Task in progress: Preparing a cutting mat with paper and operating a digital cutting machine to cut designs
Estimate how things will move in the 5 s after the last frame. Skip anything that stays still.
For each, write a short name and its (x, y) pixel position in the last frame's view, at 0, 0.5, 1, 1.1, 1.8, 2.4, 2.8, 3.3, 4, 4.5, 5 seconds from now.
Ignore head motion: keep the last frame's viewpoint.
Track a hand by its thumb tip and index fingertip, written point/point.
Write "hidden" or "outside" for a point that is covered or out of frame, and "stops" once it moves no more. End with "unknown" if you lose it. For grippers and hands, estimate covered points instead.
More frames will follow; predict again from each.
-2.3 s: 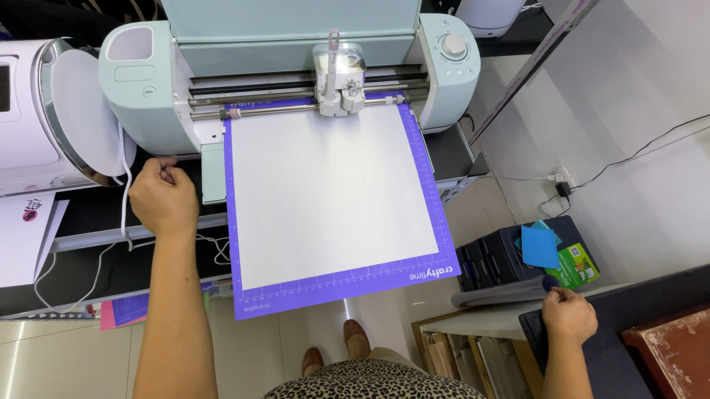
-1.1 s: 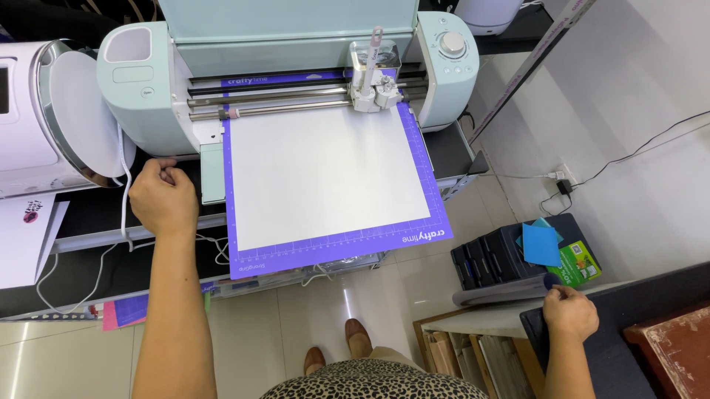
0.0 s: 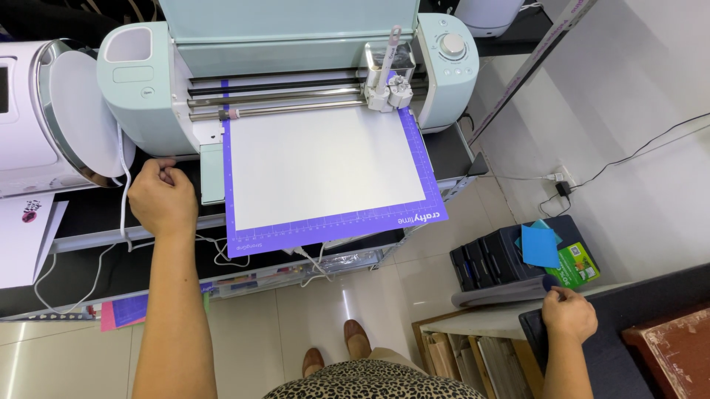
right hand: (557, 292)/(551, 289) (557, 292)/(551, 289) (556, 292)/(551, 288) (556, 291)/(552, 288) (557, 292)/(551, 288) (557, 292)/(551, 288) (557, 292)/(551, 289) (523, 234)/(522, 228) (437, 153)/(434, 149) (442, 148)/(440, 146) (443, 150)/(441, 148)

